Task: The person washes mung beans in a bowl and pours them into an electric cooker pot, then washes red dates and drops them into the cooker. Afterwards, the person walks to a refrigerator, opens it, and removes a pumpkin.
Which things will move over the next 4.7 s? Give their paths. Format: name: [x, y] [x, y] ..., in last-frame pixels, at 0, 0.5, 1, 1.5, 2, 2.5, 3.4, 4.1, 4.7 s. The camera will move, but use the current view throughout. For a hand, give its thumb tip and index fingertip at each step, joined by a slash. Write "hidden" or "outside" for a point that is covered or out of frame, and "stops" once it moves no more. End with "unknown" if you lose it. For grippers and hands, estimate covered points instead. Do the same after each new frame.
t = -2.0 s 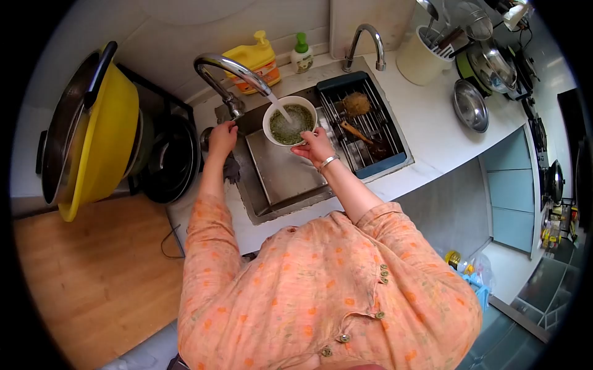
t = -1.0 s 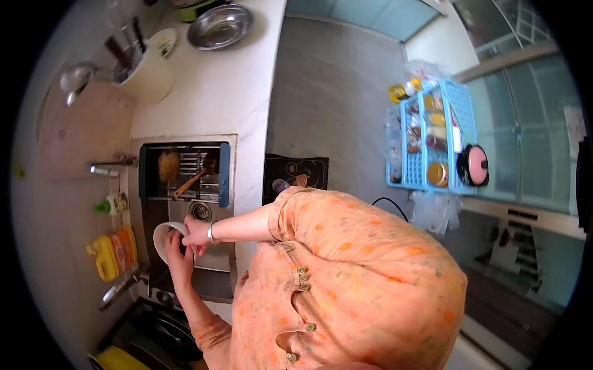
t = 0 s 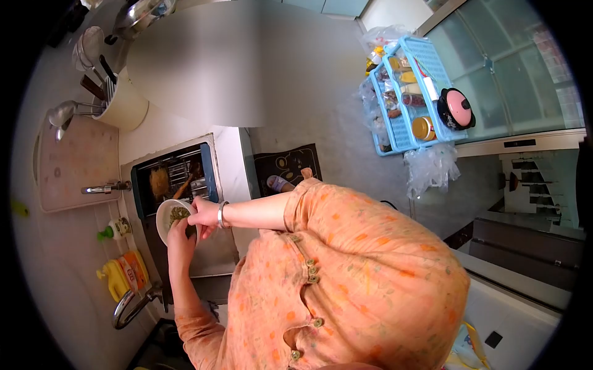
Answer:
white bowl: [176, 222] [174, 227] [173, 228] [171, 241] [172, 251] [174, 257] stops
green mung beans: [180, 218] [184, 234] [170, 221] [171, 240] [178, 252] [170, 253] [186, 255] [175, 250] [176, 253]
left hand: [195, 233]/[191, 218] [181, 224]/[177, 215] [184, 228]/[186, 223] [188, 255]/[180, 242] [165, 247]/[163, 239] [186, 261]/[186, 253] [184, 255]/[183, 248] [189, 264]/[190, 259] [195, 260]/[188, 252]
right hand: [189, 222]/[193, 211] [188, 225]/[190, 214] [187, 227]/[189, 214] [180, 234]/[181, 227] [180, 245]/[179, 238] [180, 249]/[180, 241] [183, 249]/[182, 243] [185, 248]/[184, 241] [185, 248]/[185, 240]

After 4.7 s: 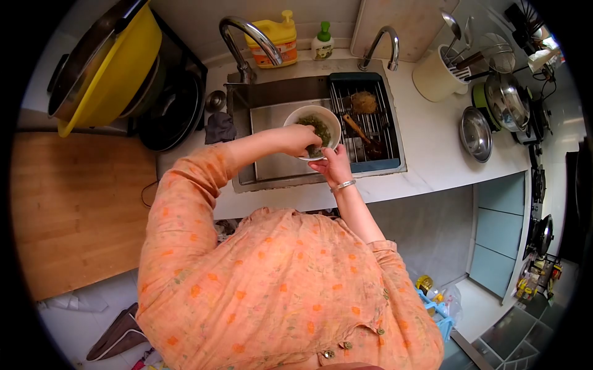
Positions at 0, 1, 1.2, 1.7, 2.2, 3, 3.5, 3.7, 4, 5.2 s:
green mung beans: [316, 130] [317, 131] [315, 130] [310, 150] [314, 132] [320, 144] [318, 134] [310, 154] [313, 150] [326, 143]
left hand: [308, 153]/[315, 145] [316, 159]/[323, 152] [319, 156]/[317, 153] [323, 146]/[325, 135] [316, 160]/[318, 152] [320, 150]/[325, 142] [318, 159]/[311, 156] [326, 147]/[314, 145] [324, 142]/[326, 135] [328, 143]/[328, 128]

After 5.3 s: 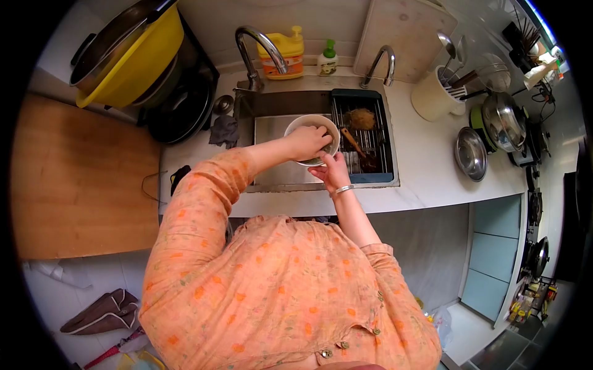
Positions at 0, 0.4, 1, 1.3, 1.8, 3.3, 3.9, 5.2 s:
white bowl: [312, 140] [322, 135] [322, 129] [315, 126] [306, 123] [295, 95] [294, 97] [290, 107]
green mung beans: [323, 148] [324, 148] [327, 139] [315, 129] [307, 122] [297, 95] [291, 102] [288, 109]
left hand: [324, 154]/[325, 141] [332, 139]/[324, 137] [336, 126]/[329, 124] [305, 99]/[309, 97] [275, 132]/[280, 124] [254, 98]/[255, 86] [243, 102]/[240, 91] [247, 100]/[253, 99]
right hand: [323, 154]/[325, 151] [332, 149]/[335, 146] [333, 141]/[335, 138] [326, 138]/[329, 135] [316, 138]/[324, 131] [302, 108]/[315, 101] [301, 107]/[309, 108] [298, 117]/[304, 117]

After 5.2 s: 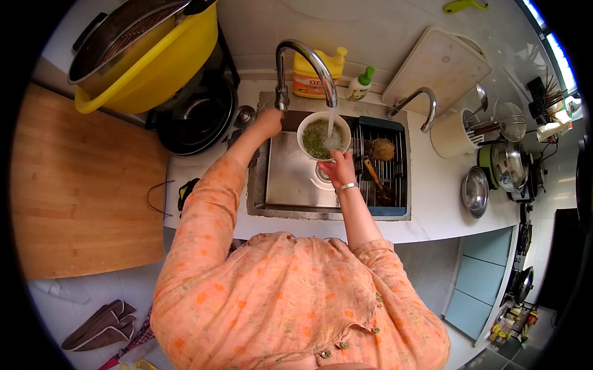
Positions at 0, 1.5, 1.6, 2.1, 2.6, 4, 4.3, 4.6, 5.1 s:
white bowl: [324, 137] [332, 157] [332, 158] [332, 158] [331, 158] [332, 160] [333, 160] [327, 162] [328, 161]
green mung beans: [322, 139] [335, 155] [334, 156] [329, 169] [333, 157] [335, 158] [338, 159] [326, 173] [333, 160]
left hand: [276, 119]/[281, 119] [335, 179]/[342, 172] [332, 180]/[341, 177] [339, 157]/[346, 159] [334, 182]/[337, 176] [337, 183]/[331, 181] [339, 179]/[330, 175] [347, 165]/[344, 160] [333, 184]/[334, 172]
right hand: [333, 151]/[337, 149] [341, 172]/[342, 168] [343, 173]/[343, 169] [341, 173]/[342, 168] [342, 174]/[342, 169] stops

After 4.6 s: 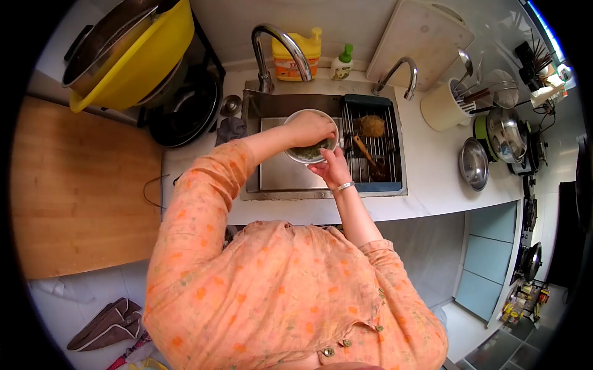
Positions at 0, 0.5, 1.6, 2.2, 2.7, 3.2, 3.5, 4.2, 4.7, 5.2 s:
white bowl: [310, 137] [312, 136] [335, 126] [337, 126] [335, 134] [338, 134] [340, 131] [342, 131] [341, 131] [336, 131]
green mung beans: [309, 148] [316, 134] [334, 139] [335, 136] [335, 136] [340, 136] [342, 133] [345, 134] [343, 133] [336, 134]
left hand: [330, 138]/[327, 134] [318, 158]/[319, 146] [347, 127]/[339, 122] [346, 122]/[344, 120] [297, 130]/[299, 130] [301, 149]/[306, 153] [303, 149]/[307, 153] [302, 147]/[306, 149] [309, 135]/[317, 129] [305, 132]/[313, 124]
right hand: [323, 149]/[325, 145] [324, 150]/[325, 147] [344, 140]/[346, 139] [347, 140]/[348, 138] [346, 150]/[351, 145] [347, 150]/[357, 143] [349, 147]/[360, 141] [349, 149]/[364, 142] [347, 149]/[363, 142] [338, 150]/[359, 142]

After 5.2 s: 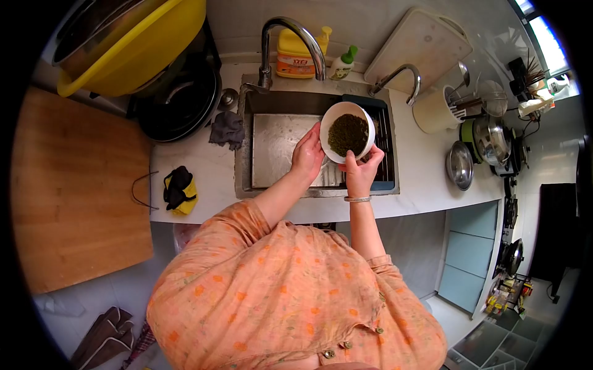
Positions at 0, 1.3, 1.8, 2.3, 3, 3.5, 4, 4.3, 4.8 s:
white bowl: [347, 132] [354, 137] [381, 150] [414, 174] [496, 192] [531, 185] [521, 157] [521, 156] [515, 156]
green mung beans: [347, 135] [352, 139] [380, 153] [410, 178] [492, 191] [529, 185] [518, 161] hidden hidden
left hand: [314, 131]/[320, 123] [323, 132]/[327, 125] [356, 144]/[352, 137] [321, 154]/[312, 146] [396, 136]/[394, 139] [446, 151]/[443, 144] [477, 174]/[475, 170] [481, 176]/[479, 172] [497, 186]/[496, 184]
right hand: [349, 151]/[368, 144] [353, 155]/[372, 147] [382, 166]/[392, 159] [422, 187]/[416, 184] [499, 202]/[495, 198] [531, 192]/[531, 191] [521, 163]/[526, 157] [522, 161]/[526, 153] [517, 159]/[518, 151]

